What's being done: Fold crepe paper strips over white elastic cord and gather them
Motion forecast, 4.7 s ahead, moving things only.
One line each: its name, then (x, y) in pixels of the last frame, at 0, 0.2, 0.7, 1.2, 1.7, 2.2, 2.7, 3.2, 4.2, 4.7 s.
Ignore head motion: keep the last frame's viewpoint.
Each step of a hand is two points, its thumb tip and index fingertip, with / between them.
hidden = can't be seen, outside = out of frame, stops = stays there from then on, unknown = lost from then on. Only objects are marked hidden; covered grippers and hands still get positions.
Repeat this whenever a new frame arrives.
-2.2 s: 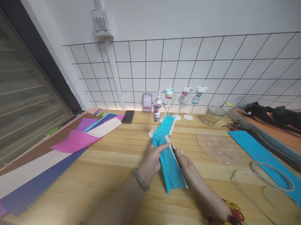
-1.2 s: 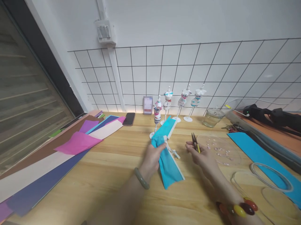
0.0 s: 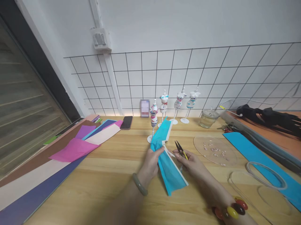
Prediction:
small black and yellow snips: (182, 151) (182, 150) (187, 148) (173, 157) stops
right hand: (175, 154)/(173, 153) (176, 154)/(174, 153) (179, 150)/(180, 150) (176, 153)/(172, 165) stops

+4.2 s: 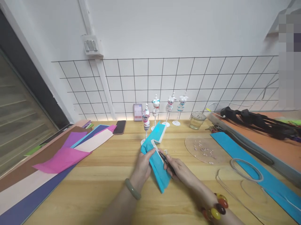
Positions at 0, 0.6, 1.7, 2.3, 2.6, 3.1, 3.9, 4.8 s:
turquoise crepe paper strip with white edge: (155, 157) (157, 158) (159, 160) (159, 159) (160, 159) (160, 160) stops
left hand: (157, 147)/(161, 150) (160, 150)/(161, 153) (160, 152)/(161, 154) (160, 151)/(162, 154) (160, 151)/(162, 153) (160, 151)/(161, 151) (162, 151)/(161, 152) (163, 152)/(163, 153)
right hand: (167, 155)/(165, 170) (166, 155)/(166, 169) (165, 156)/(169, 169) (166, 155)/(168, 168) (165, 155)/(168, 168) (166, 155)/(169, 168) (167, 156)/(169, 175) (167, 156)/(170, 174)

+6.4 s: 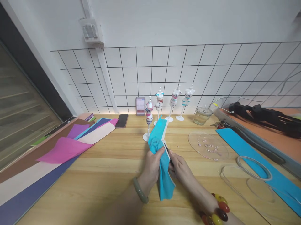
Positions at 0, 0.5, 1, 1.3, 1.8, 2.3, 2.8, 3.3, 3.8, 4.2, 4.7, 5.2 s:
turquoise crepe paper strip with white edge: (164, 156) (161, 156) (158, 157) (160, 158) (163, 159) (164, 160) (164, 160) (164, 159) (164, 159) (167, 162) (168, 163) (169, 164)
left hand: (166, 147)/(166, 148) (158, 142)/(165, 144) (160, 143)/(160, 143) (162, 145)/(160, 142) (165, 148)/(163, 145) (166, 149)/(163, 145) (165, 149)/(162, 145) (166, 149)/(163, 145) (167, 149)/(163, 145) (170, 152)/(166, 146) stops
right hand: (169, 150)/(172, 164) (168, 151)/(171, 163) (166, 152)/(169, 165) (167, 153)/(167, 164) (168, 151)/(168, 163) (168, 151)/(166, 162) (168, 151)/(166, 162) (168, 151)/(167, 162) (169, 150)/(166, 162) (171, 149)/(165, 159) stops

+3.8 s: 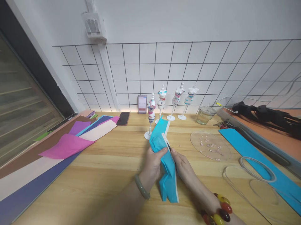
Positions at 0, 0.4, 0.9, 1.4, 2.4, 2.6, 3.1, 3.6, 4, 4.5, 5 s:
turquoise crepe paper strip with white edge: (166, 158) (169, 161) (170, 162) (171, 163) (172, 166) (172, 166) (172, 168) (166, 170) (166, 172) (169, 175) (161, 172)
small black and yellow snips: (169, 148) (171, 147) (172, 147) (172, 147) (173, 148) (172, 148) (173, 147) (167, 149) (166, 150) (169, 150) (165, 153)
left hand: (169, 148)/(166, 143) (172, 151)/(168, 145) (173, 152)/(169, 146) (173, 152)/(169, 146) (174, 153)/(170, 146) (174, 152)/(170, 146) (175, 153)/(170, 145) (158, 140)/(164, 143) (162, 142)/(159, 140) (168, 147)/(164, 143) (159, 142)/(162, 145)
right hand: (171, 149)/(168, 160) (173, 148)/(167, 158) (174, 147)/(167, 158) (174, 147)/(166, 156) (175, 147)/(169, 158) (176, 147)/(169, 158) (174, 147)/(170, 157) (169, 151)/(166, 162) (169, 152)/(167, 163) (171, 149)/(162, 156) (167, 152)/(161, 165)

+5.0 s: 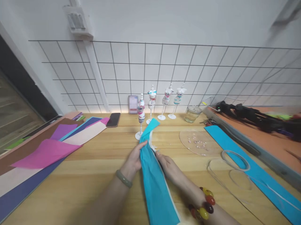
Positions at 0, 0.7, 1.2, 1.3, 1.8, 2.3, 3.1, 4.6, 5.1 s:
turquoise crepe paper strip with white edge: (152, 172) (148, 157) (149, 154) (149, 154) (156, 166) (157, 171) (161, 177) stops
small black and yellow snips: (155, 153) (159, 157) (161, 154) (161, 154) (160, 148) (160, 150) (159, 147) stops
left hand: (149, 142)/(153, 145) (151, 143)/(150, 139) (149, 139)/(147, 134) (150, 141)/(149, 136) (153, 141)/(150, 139) (155, 145)/(153, 143) (158, 147)/(156, 146) stops
right hand: (157, 151)/(152, 164) (154, 162)/(155, 165) (156, 159)/(152, 159) (156, 159)/(153, 159) (164, 147)/(153, 157) (162, 150)/(154, 158) (162, 149)/(153, 154) (161, 149)/(156, 158) (161, 149)/(156, 159)

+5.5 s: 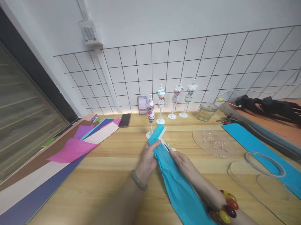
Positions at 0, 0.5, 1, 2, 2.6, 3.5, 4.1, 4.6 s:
left hand: (162, 141)/(163, 141) (166, 145)/(164, 141) (169, 147)/(167, 143) stops

